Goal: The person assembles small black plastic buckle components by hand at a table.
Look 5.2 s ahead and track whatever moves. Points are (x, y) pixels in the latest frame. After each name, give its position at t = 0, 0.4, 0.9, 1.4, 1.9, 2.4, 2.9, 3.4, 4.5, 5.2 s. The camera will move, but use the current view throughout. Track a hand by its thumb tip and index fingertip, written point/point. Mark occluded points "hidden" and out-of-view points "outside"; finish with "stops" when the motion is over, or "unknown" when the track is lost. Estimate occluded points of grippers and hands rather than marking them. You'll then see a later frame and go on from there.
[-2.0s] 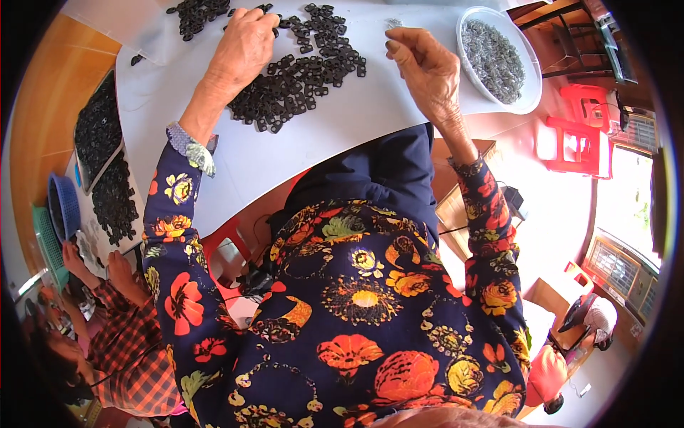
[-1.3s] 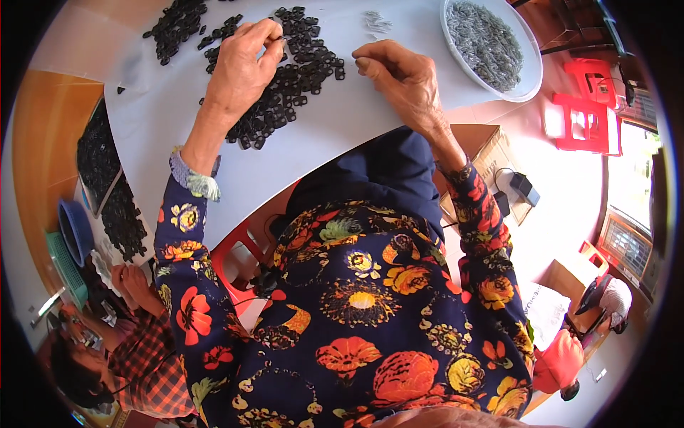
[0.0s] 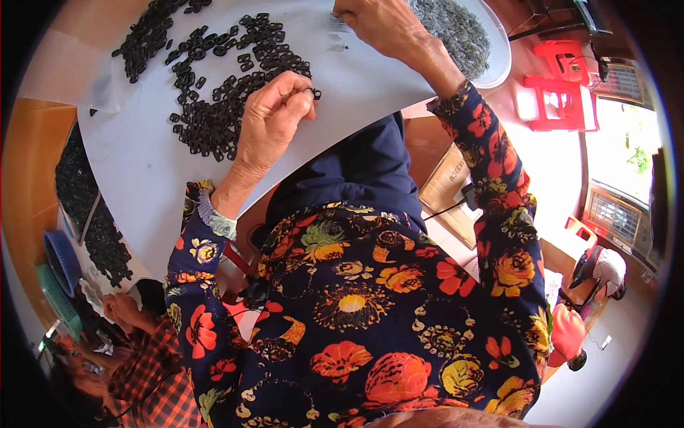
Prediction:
thin metal pin: hidden hidden hidden hidden hidden hidden (321, 69) (316, 75) (310, 73) (303, 73)
left hand: (306, 94)/(310, 97) (314, 100)/(316, 102) (316, 100)/(318, 100) (318, 102)/(321, 103) (319, 103)/(321, 104) (318, 96)/(318, 101) (309, 86)/(314, 88) (315, 85)/(316, 89) (311, 89)/(316, 84) (305, 88)/(310, 83)
right hand: (345, 11)/(341, 7) (338, 11)/(335, 10) (326, 12)/(321, 12) (300, 29)/(305, 29) (299, 33)/(297, 33) (313, 29)/(308, 29) (336, 71)/(325, 68) (325, 69)/(316, 59) (317, 73)/(318, 73) (310, 67)/(308, 69)

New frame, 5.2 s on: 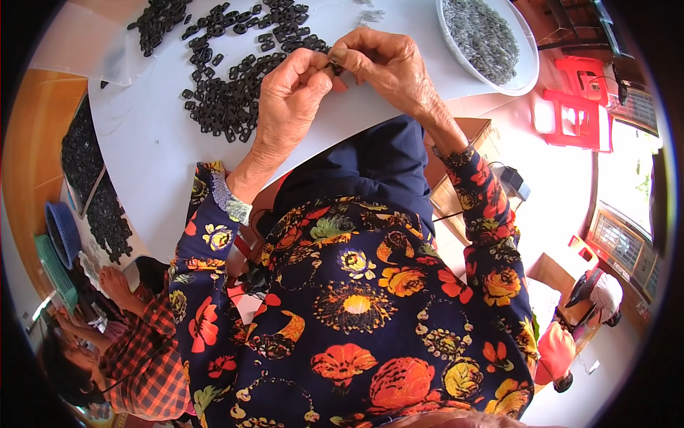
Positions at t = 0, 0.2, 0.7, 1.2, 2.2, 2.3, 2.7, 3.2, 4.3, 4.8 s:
flat black plastic buckle piece: hidden hidden hidden hidden (317, 47) (320, 47) (326, 41) (329, 36) (338, 45) (332, 40)
left hand: (330, 74)/(335, 69) (331, 75)/(334, 70) (330, 73)/(335, 69) (255, 33)/(262, 21) (308, 30)/(322, 48) (316, 33)/(322, 49) (321, 28)/(321, 44) (328, 22)/(320, 39) (331, 33)/(327, 45) (330, 33)/(324, 46)
right hand: (337, 53)/(334, 55) (336, 60)/(339, 61) (334, 59)/(337, 61) (340, 54)/(343, 56) (343, 60)/(336, 49) (346, 58)/(341, 46) (344, 59)/(340, 39) (347, 57)/(343, 36) (335, 64)/(335, 35) (338, 59)/(338, 34)

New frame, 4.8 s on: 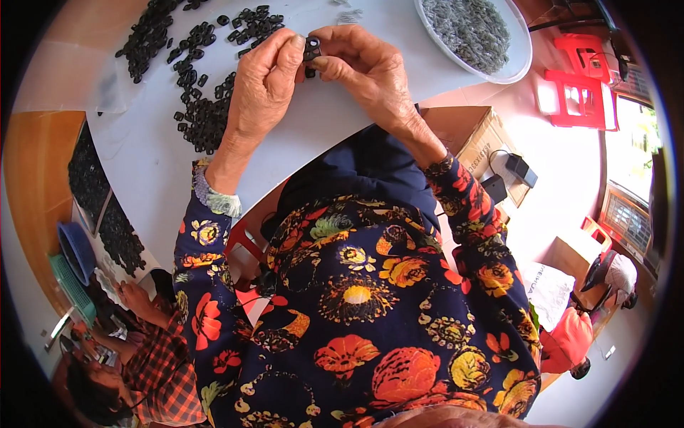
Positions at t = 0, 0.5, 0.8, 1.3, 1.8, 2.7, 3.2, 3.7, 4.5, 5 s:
right hand: (318, 65)/(316, 40) (322, 59)/(318, 37) (322, 59)/(318, 39) (322, 59)/(320, 38) (325, 60)/(321, 36) (325, 55)/(323, 41) (325, 52)/(330, 43) (324, 51)/(332, 38) (323, 56)/(320, 40) (331, 55)/(325, 37)

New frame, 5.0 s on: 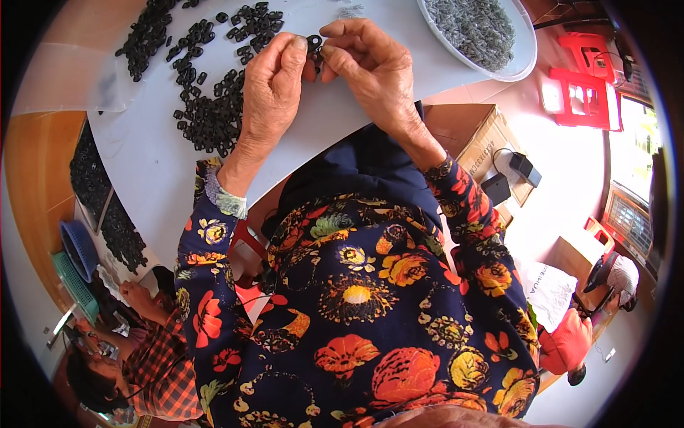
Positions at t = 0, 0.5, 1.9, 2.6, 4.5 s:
flat black plastic buckle piece: (313, 44) (317, 44) (321, 57) (324, 58) hidden
left hand: (306, 40)/(309, 55) (310, 41)/(308, 58) (313, 47)/(309, 60) (314, 51)/(313, 61) (221, 17)/(219, 15)
right hand: (331, 54)/(325, 36) (333, 52)/(327, 34) (321, 75)/(318, 45) (319, 74)/(324, 53) (337, 59)/(336, 43)

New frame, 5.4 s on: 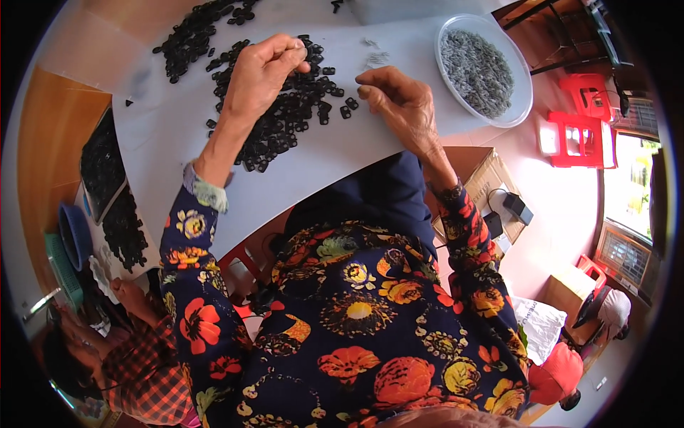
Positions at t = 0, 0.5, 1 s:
small black plastic loop piece: (317, 64) (354, 80) (354, 77)
left hand: (304, 57)/(302, 58) (349, 82)/(354, 81) (352, 76)/(355, 77)

